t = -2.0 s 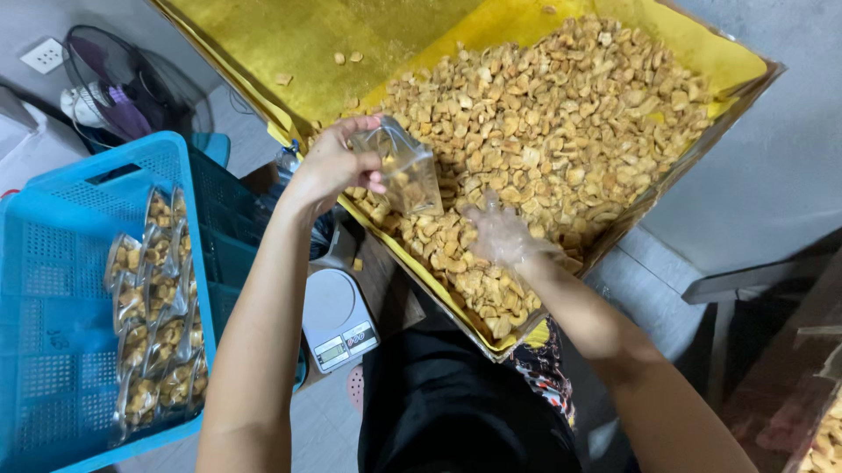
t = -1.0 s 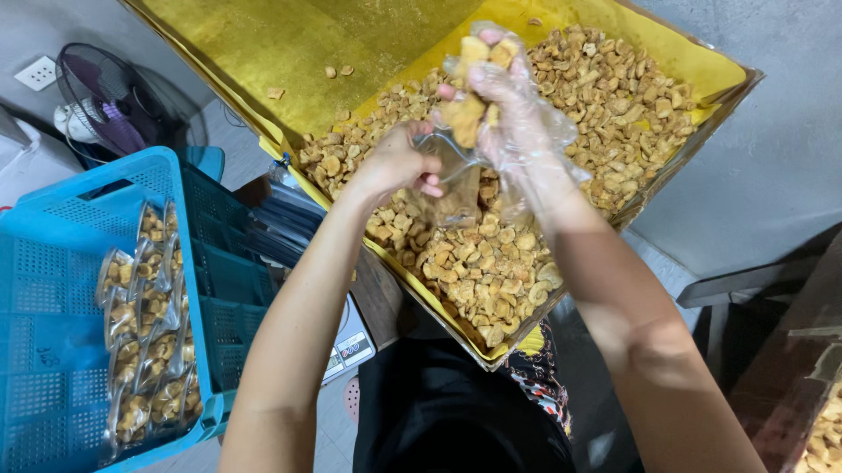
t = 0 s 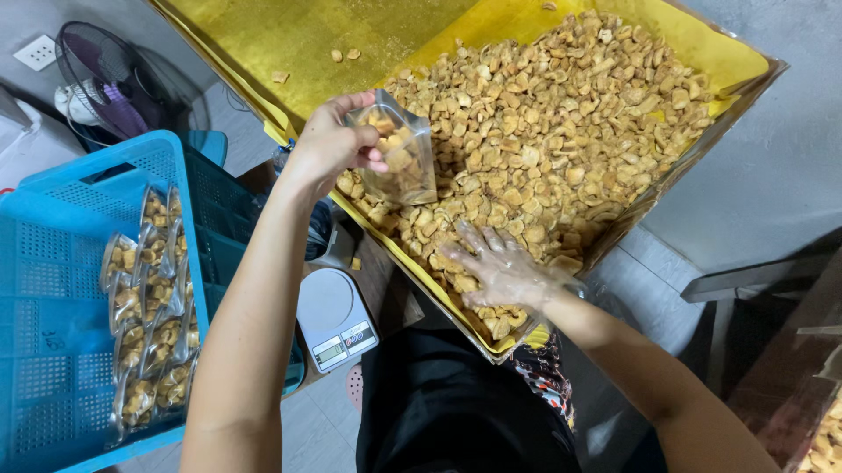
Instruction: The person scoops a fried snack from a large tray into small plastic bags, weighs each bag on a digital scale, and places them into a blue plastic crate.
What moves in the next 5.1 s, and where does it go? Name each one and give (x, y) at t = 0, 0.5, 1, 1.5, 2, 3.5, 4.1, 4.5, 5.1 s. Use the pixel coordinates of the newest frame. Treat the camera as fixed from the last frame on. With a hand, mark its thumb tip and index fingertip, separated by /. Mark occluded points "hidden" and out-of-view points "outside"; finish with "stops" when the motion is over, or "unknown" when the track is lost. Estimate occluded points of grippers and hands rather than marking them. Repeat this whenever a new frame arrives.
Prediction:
clear plastic snack pouch: (397, 154) (402, 163) (406, 166) (452, 173) (463, 168) (449, 177) (452, 181) (429, 175) (420, 177)
left hand: (377, 141)/(376, 102) (379, 151)/(377, 113) (383, 161)/(381, 117) (436, 168)/(436, 122) (451, 160)/(449, 119) (432, 167)/(439, 124) (444, 158)/(448, 124) (410, 152)/(415, 120) (398, 157)/(401, 123)
right hand: (459, 302)/(439, 244) (465, 276)/(449, 233) (483, 261)/(449, 236) (501, 102)/(511, 78) (495, 72)/(507, 42) (514, 126)/(501, 98) (477, 169)/(459, 171) (504, 162)/(499, 157) (482, 224)/(475, 199)

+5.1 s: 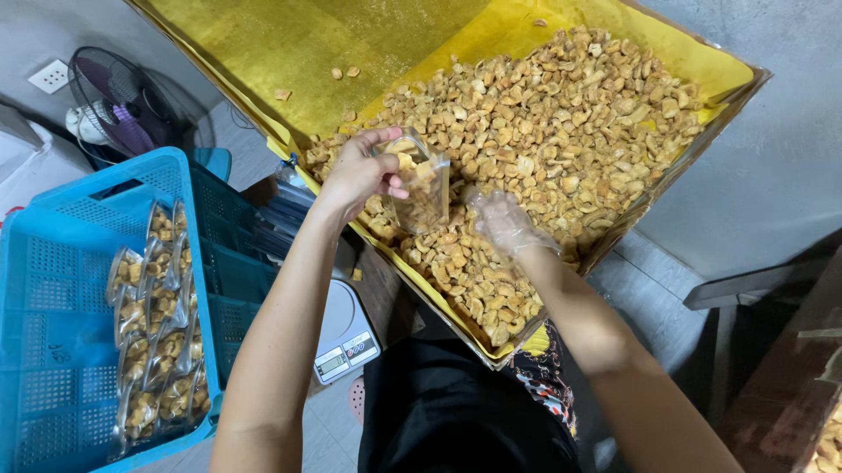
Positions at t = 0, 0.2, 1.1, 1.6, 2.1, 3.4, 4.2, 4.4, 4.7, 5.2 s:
clear plastic snack pouch: (418, 184) (422, 187) (430, 178) (328, 217) (285, 307) (288, 312) (267, 315) (267, 315) (267, 315) (284, 303)
left hand: (396, 165)/(399, 132) (402, 168)/(406, 135) (400, 170)/(412, 131) (306, 202)/(315, 157) (281, 307)/(270, 282) (302, 295)/(298, 283) (299, 273)/(292, 255) (366, 241)/(341, 183) (288, 273)/(258, 245) (294, 289)/(288, 293)
right hand: (482, 229)/(474, 206) (482, 230)/(469, 201) (506, 128)/(494, 115) (499, 230)/(493, 214) (504, 226)/(491, 218) (501, 234)/(495, 223) (507, 228)/(496, 219) (508, 232)/(497, 221) (514, 225)/(505, 211) (513, 228)/(506, 213)

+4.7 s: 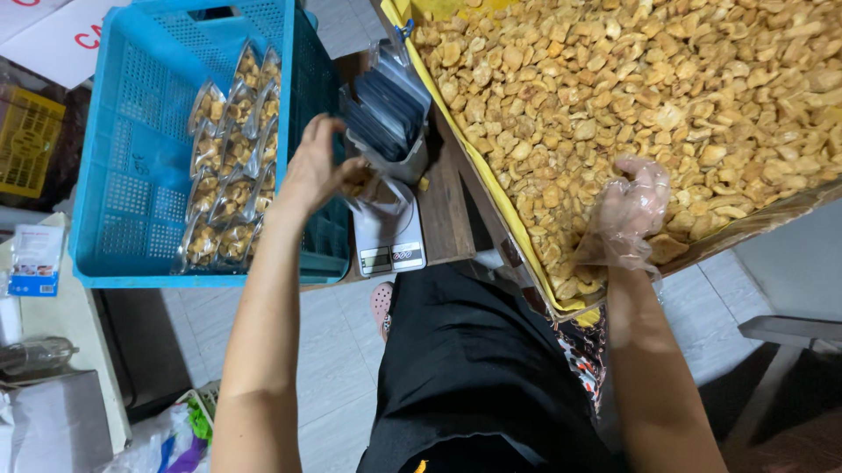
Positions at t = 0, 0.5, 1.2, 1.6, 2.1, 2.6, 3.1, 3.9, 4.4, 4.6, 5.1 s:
clear plastic snack pouch: (367, 184) (368, 188) (506, 124) (612, 230) (494, 368) (477, 354) (479, 341) (438, 332) (95, 80) (41, 54) (171, 89)
left hand: (363, 162)/(340, 123) (359, 183)/(351, 185) (460, 21)/(433, 31) (510, 104)/(479, 110) (492, 267)/(471, 267) (478, 258)/(473, 234) (457, 256)/(447, 253) (416, 255)/(431, 247) (87, 84)/(80, 20) (42, 76)/(9, 17) (157, 98)/(146, 71)
right hand: (624, 183)/(621, 163) (618, 186)/(618, 166) (543, 173)/(510, 162) (585, 208)/(532, 192) (493, 269)/(484, 254) (505, 249)/(489, 241) (506, 240)/(486, 239) (457, 241)/(439, 240) (131, 12)/outside (59, 1)/outside (206, 71)/(164, 62)

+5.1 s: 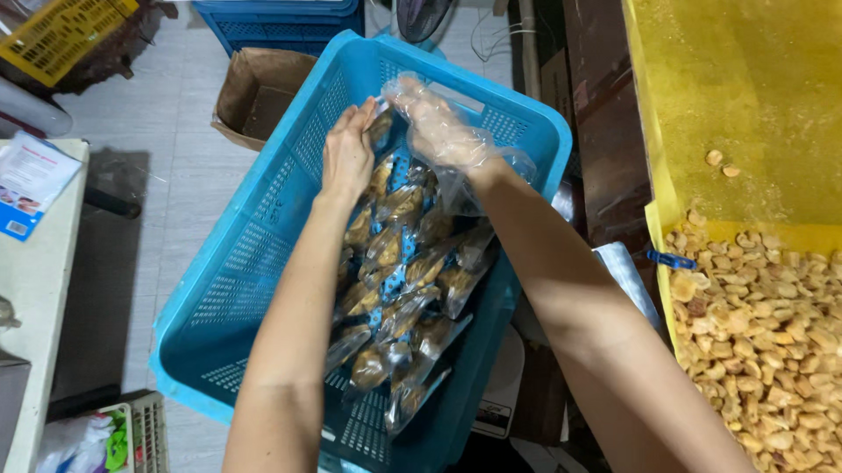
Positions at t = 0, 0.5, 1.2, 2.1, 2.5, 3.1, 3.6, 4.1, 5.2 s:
clear plastic snack pouch: (380, 125) (412, 136) (402, 119) stops
clear plastic snack pouch: hidden hidden hidden (587, 298) (750, 399) (731, 379) (756, 401) (772, 424) outside
left hand: (362, 126)/(370, 96) (398, 128)/(400, 112) (513, 202)/(516, 172) (584, 304)/(577, 299) (723, 447)/(729, 440) (688, 419)/(683, 423) (710, 446)/(746, 446) (732, 464)/(790, 466) (796, 424)/(779, 359)
right hand: (423, 124)/(389, 94) (434, 147)/(423, 107) (712, 262)/(715, 216) (785, 459)/(789, 432) (759, 464)/(736, 435) (744, 468)/(723, 456) outside/(754, 465) outside outside

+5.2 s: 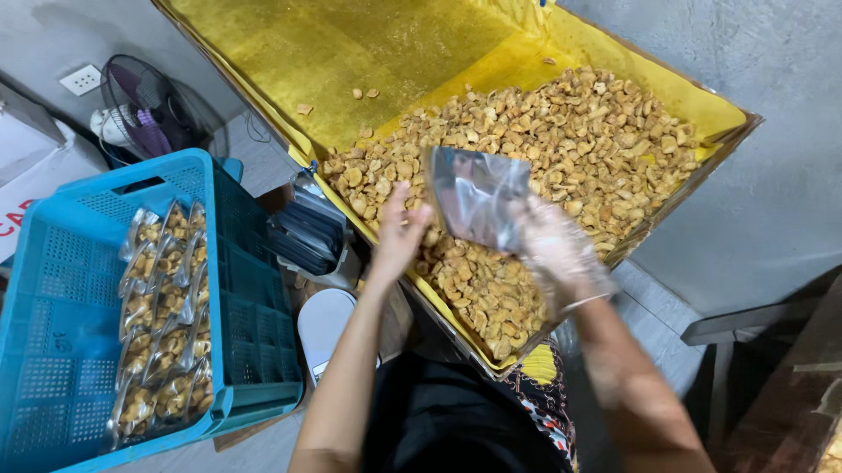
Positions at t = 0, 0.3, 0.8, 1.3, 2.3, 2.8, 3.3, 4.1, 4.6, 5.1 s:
clear plastic snack pouch: (478, 197) (472, 203) (461, 207) (476, 197) (434, 139) (364, 143) (373, 154) (473, 193) (470, 194) (463, 188)
handful of fried snack pieces: hidden hidden hidden hidden hidden hidden hidden (504, 121) (484, 145) hidden
left hand: (428, 206)/(403, 180) (406, 212)/(408, 214) (408, 204)/(414, 207) (412, 200)/(416, 204) (407, 147)/(434, 113) (343, 161)/(354, 119) (345, 166)/(363, 122) (474, 187)/(474, 151) (471, 184)/(463, 148) (454, 184)/(452, 144)
right hand: (525, 191)/(508, 200) (525, 200)/(519, 200) (506, 211)/(496, 206) (534, 196)/(527, 195) (480, 112)/(476, 90) (420, 182)/(433, 132) (451, 212)/(443, 178) (519, 88)/(522, 69) (477, 114)/(494, 92) (532, 91)/(524, 78)

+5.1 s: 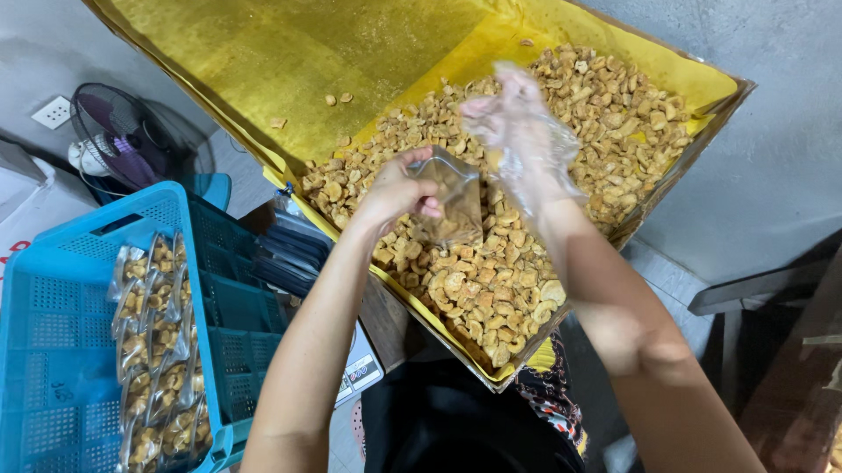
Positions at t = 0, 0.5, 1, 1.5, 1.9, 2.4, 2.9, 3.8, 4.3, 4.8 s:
clear plastic snack pouch: (447, 197) (385, 183) (390, 188) (447, 202) (463, 193) (460, 191) (454, 184) (429, 196) (456, 202) (449, 196)
handful of fried snack pieces: hidden hidden hidden (494, 123) (468, 144) hidden hidden hidden hidden hidden
handful of fried snack pieces: hidden hidden hidden hidden hidden hidden hidden (488, 252) (457, 142) hidden
left hand: (437, 195)/(431, 151) (361, 184)/(360, 137) (367, 192)/(366, 145) (433, 201)/(430, 150) (463, 189)/(455, 147) (449, 186)/(443, 145) (422, 195)/(444, 142) (407, 199)/(411, 153) (442, 193)/(438, 149) (434, 185)/(441, 149)
right hand: (508, 91)/(498, 75) (424, 289)/(428, 230) (455, 276)/(445, 243) (508, 94)/(501, 72) (477, 98)/(483, 88) (486, 103)/(485, 95) (498, 314)/(488, 248) (482, 270)/(473, 252) (444, 145)/(446, 120) (488, 210)/(438, 172)

